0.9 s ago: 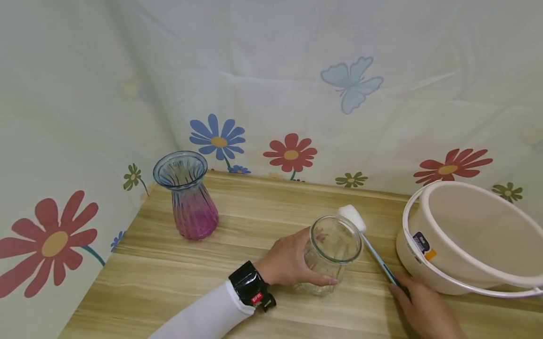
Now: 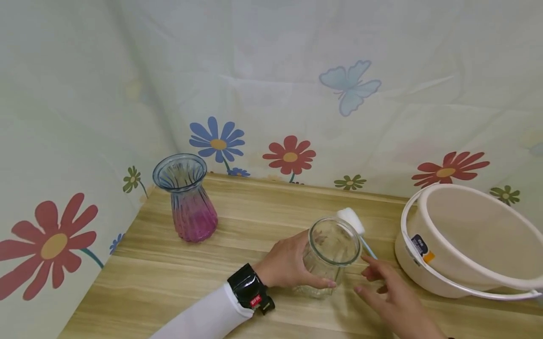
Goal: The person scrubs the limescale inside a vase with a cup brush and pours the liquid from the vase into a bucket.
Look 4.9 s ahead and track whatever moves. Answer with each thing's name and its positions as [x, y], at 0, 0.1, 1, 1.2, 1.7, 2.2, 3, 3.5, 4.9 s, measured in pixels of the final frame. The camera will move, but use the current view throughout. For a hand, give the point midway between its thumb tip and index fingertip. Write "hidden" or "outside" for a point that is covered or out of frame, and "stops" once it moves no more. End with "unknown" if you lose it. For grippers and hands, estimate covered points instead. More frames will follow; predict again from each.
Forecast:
clear glass vase: [327, 259] [327, 259] [331, 256] [338, 253] [366, 245] [388, 236] [421, 219] [437, 219] [462, 210]
left hand: [335, 254] [334, 254] [337, 252] [343, 251] [365, 248] [363, 250] [376, 230] [398, 221] [446, 211]
right hand: [359, 269] [348, 271] [327, 269] [328, 266] [349, 252] [367, 236] [400, 216] [427, 211] [463, 208]

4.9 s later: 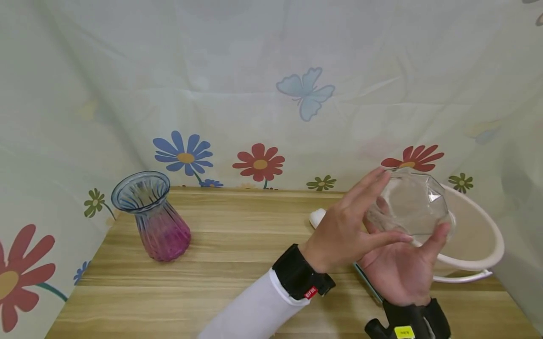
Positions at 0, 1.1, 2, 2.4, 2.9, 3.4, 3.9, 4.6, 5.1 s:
clear glass vase: [411, 204] [398, 215] [333, 229] [313, 240] [303, 246] [293, 244] [272, 236] [250, 217] [235, 208]
left hand: [398, 206] [353, 219] [320, 246] [308, 256] [300, 260] [290, 255] [273, 246] [250, 228] [236, 220]
right hand: [415, 201] [380, 207] [326, 230] [309, 241] [301, 245] [291, 242] [272, 236] [253, 215] [238, 206]

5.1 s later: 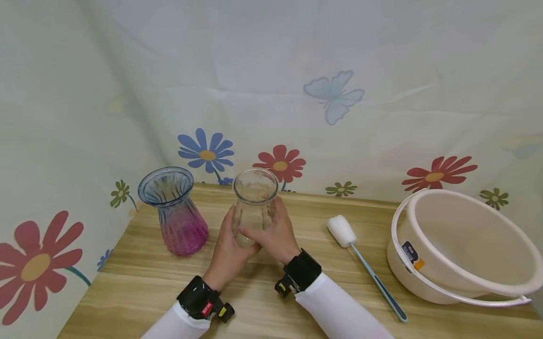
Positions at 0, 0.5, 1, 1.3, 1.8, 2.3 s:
clear glass vase: [254, 208] [244, 200] [233, 191] stops
left hand: [253, 221] [243, 215] [235, 206] [231, 204] stops
right hand: [257, 207] [247, 199] [238, 193] stops

